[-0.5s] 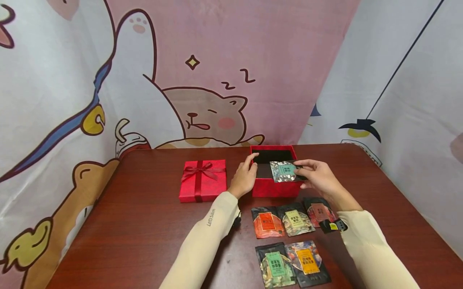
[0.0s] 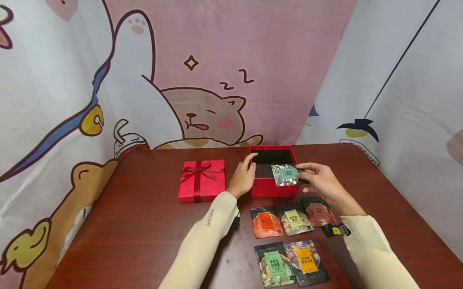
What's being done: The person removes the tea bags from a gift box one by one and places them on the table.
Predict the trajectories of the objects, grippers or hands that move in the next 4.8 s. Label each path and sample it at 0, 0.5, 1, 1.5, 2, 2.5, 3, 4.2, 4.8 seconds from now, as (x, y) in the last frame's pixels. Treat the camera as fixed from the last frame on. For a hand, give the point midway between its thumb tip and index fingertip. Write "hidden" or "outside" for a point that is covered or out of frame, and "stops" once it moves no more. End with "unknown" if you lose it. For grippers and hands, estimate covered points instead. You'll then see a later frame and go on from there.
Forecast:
teal-label tea bag: (287, 174) (291, 179) (297, 185) (307, 196) (317, 207) (322, 216) (330, 229) (339, 246) (341, 250)
right hand: (303, 170) (307, 174) (312, 180) (322, 191) (330, 202) (335, 211) (343, 225) (353, 241) (355, 245)

